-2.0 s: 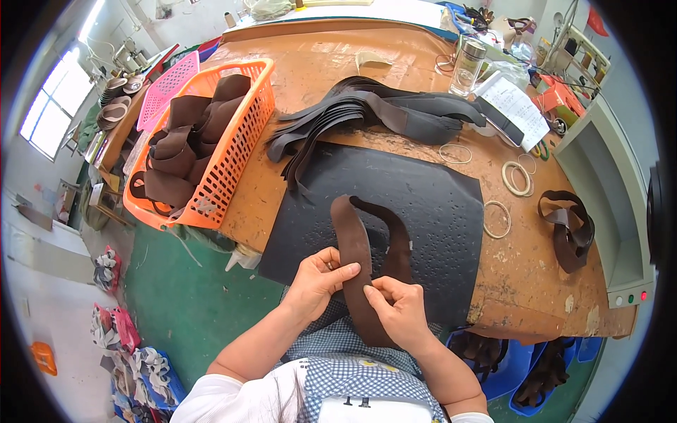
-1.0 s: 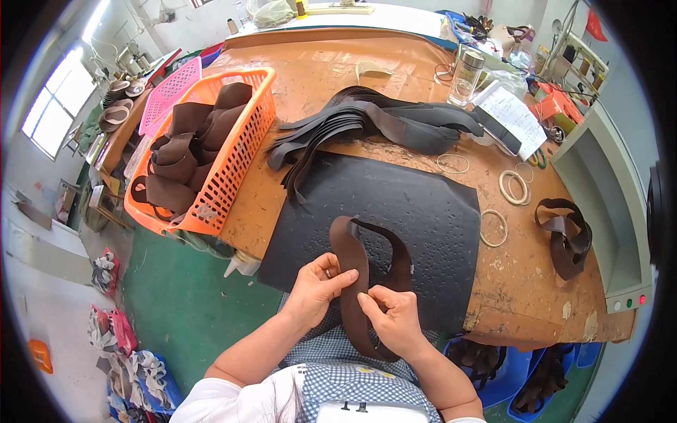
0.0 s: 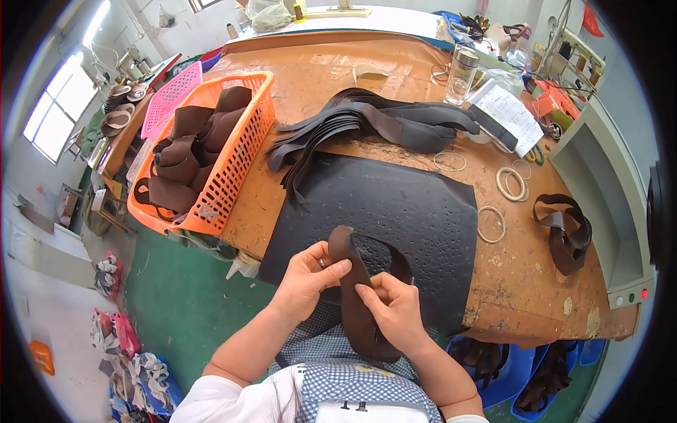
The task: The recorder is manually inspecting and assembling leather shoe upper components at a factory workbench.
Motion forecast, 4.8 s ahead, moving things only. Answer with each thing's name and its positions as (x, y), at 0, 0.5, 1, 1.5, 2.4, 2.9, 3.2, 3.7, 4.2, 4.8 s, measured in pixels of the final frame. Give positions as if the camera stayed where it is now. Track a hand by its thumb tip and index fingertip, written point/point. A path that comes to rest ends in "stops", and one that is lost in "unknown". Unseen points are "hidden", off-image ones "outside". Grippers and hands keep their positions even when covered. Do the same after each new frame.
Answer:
brown leather upper loop: (355, 281) (353, 288) (356, 294) (357, 297) (356, 298) (360, 315) (394, 295) (427, 255) (400, 248) (384, 227)
left hand: (347, 264)/(345, 249) (338, 265)/(336, 260) (342, 272)/(340, 263) (346, 270)/(344, 263) (347, 264)/(342, 259) (372, 273)/(375, 281) (402, 257)/(397, 235) (360, 302)/(375, 277) (355, 280)/(355, 266) (361, 302)/(374, 288)
right hand: (358, 288)/(361, 292) (358, 298)/(362, 302) (361, 290)/(363, 291) (358, 289)/(360, 293) (357, 288)/(361, 291) (419, 241)/(406, 229) (442, 277)/(431, 262) (412, 294)/(403, 272) (402, 294)/(396, 282) (393, 303)/(386, 285)

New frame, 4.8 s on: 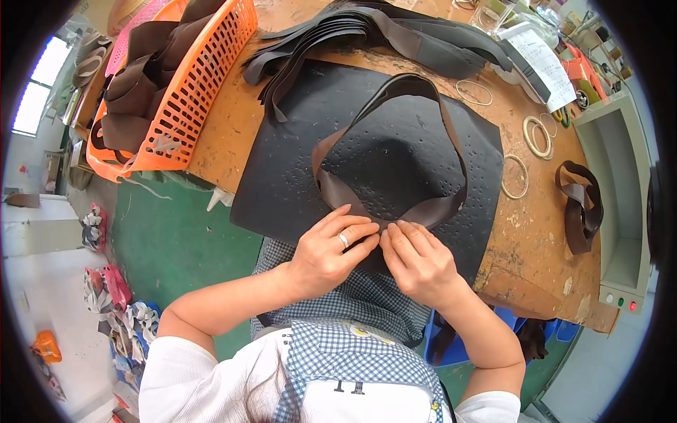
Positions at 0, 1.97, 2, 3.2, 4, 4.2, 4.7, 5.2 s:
brown leather upper loop: (391, 159) (398, 164) (400, 165) (343, 180) (419, 186) (407, 188) (423, 207) (413, 211)
left hand: (357, 250)/(374, 236) (348, 251)/(371, 230) (348, 251)/(372, 230) (340, 248)/(356, 227) (349, 245)/(366, 223) (341, 247)/(361, 227) (342, 255)/(344, 251) (339, 243)/(349, 231)
right hand: (395, 255)/(389, 233) (383, 264)/(383, 235) (381, 267)/(382, 235) (358, 255)/(370, 208) (401, 255)/(398, 220) (406, 257)/(402, 227) (387, 269)/(380, 246) (395, 228)/(397, 224)

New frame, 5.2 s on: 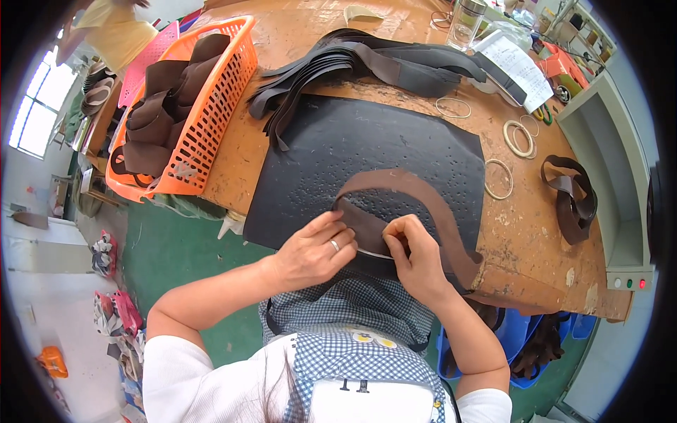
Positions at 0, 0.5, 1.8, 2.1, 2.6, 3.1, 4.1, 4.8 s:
brown leather upper loop: (404, 220) (395, 219) (376, 203) (345, 202) (355, 213) (357, 218) (359, 211) (360, 213)
left hand: (340, 253)/(348, 242) (317, 245)/(330, 233) (337, 231)/(342, 225) (362, 269)/(372, 232) (358, 246)/(358, 226) (353, 263)/(366, 247) (357, 250)/(370, 235) (335, 241)/(350, 226)
right hand: (389, 237)/(391, 233) (352, 267)/(355, 235) (405, 261)/(413, 254) (386, 265)/(384, 240) (396, 261)/(392, 246) (389, 259)/(384, 246) (381, 242)/(381, 230) (378, 242)/(374, 227)

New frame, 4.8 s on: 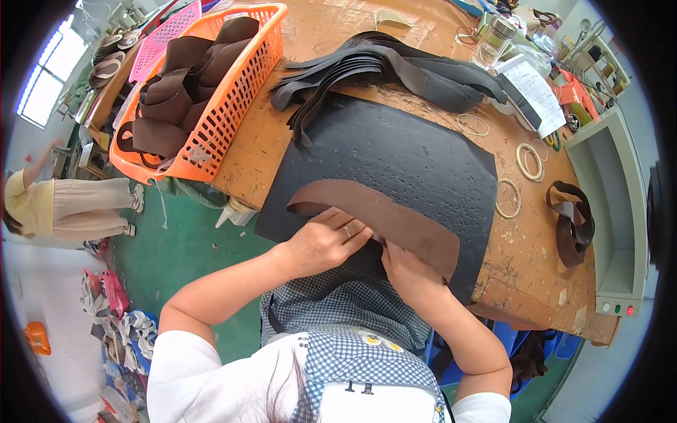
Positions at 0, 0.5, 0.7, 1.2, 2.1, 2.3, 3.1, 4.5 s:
brown leather upper loop: (376, 218) (375, 218) (376, 217) (371, 219) (373, 232) (377, 226) (434, 220) (574, 194)
bunch of gray lining strips: (388, 63) (388, 63) (388, 63) (388, 63) (388, 63) (388, 63) (388, 63) (407, 74)
left hand: (348, 244)/(365, 230) (371, 242)/(378, 225) (369, 237)/(375, 218) (335, 247)/(354, 231) (354, 286)/(365, 239) (379, 303)/(400, 252) (401, 271)/(412, 263) (348, 72)/(361, 47)
right hand: (390, 249)/(388, 234) (390, 243)/(387, 232) (397, 240)/(392, 228) (377, 264)/(382, 238) (397, 313)/(403, 266) (402, 312)/(409, 266) (442, 292)/(443, 284) (456, 100)/(461, 73)

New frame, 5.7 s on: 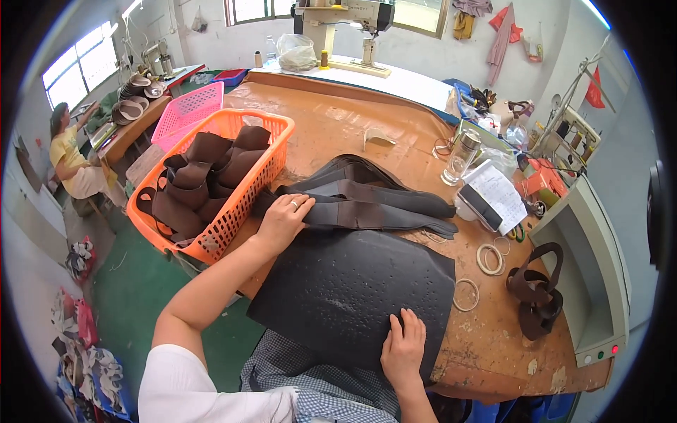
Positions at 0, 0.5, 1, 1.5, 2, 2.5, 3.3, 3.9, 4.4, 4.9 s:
gray lining strip with brown center: (358, 216) (358, 222) (363, 311) (405, 305) (365, 312) (354, 306) (353, 314) (356, 296) (384, 283) (417, 309)
brown leather upper loop: (208, 147) (208, 147) (208, 147) (208, 147) (208, 147) (208, 147) (208, 147) (208, 147) (208, 147) (194, 120)
left hand: (302, 224)/(312, 201) (332, 232)/(342, 203) (294, 313)/(293, 302) (417, 264)/(418, 258) (328, 294)/(326, 288) (342, 319)/(341, 319) (338, 325)/(337, 321) (339, 318)/(336, 308) (349, 294)/(355, 293) (210, 110)/(205, 106)
right hand: (392, 333)/(395, 318) (373, 324)/(372, 310) (390, 298)/(378, 294) (410, 305)/(399, 305) (387, 292)/(377, 294) (370, 301)/(361, 300) (359, 326)/(355, 315) (358, 308)/(357, 297) (389, 300)/(396, 283) (419, 324)/(418, 304)

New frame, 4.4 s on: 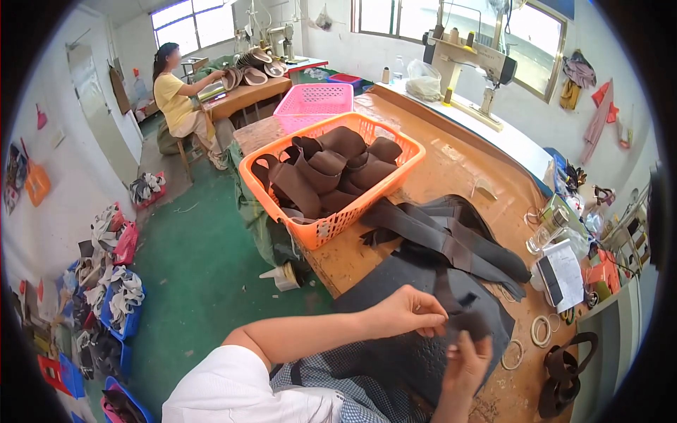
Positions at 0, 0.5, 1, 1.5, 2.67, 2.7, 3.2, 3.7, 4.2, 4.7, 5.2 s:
gray lining strip with brown center: (465, 317) (485, 346) (468, 342) (444, 329) stops
brown leather upper loop: (343, 142) (344, 114) (472, 323) (447, 352) (444, 349) (444, 349) (449, 350) (446, 353) (448, 350) (448, 347) (441, 353)
left hand: (441, 316)/(443, 317) (361, 112)/(354, 106) (445, 318)/(480, 313) (417, 357)/(423, 350) (417, 351)/(423, 344) (416, 352)/(421, 345) (414, 357)/(417, 348) (406, 360)/(413, 354) (403, 357)/(413, 349) (405, 359)/(411, 349) (403, 357)/(402, 350)
right hand: (464, 333)/(474, 321) (482, 359)/(487, 343) (442, 320)/(440, 314) (436, 356)/(435, 344) (431, 359)/(434, 346) (431, 358)/(434, 345) (432, 360)/(449, 349) (442, 354)/(452, 335) (437, 346)/(450, 335) (428, 344)/(442, 335) (449, 348)/(456, 343)

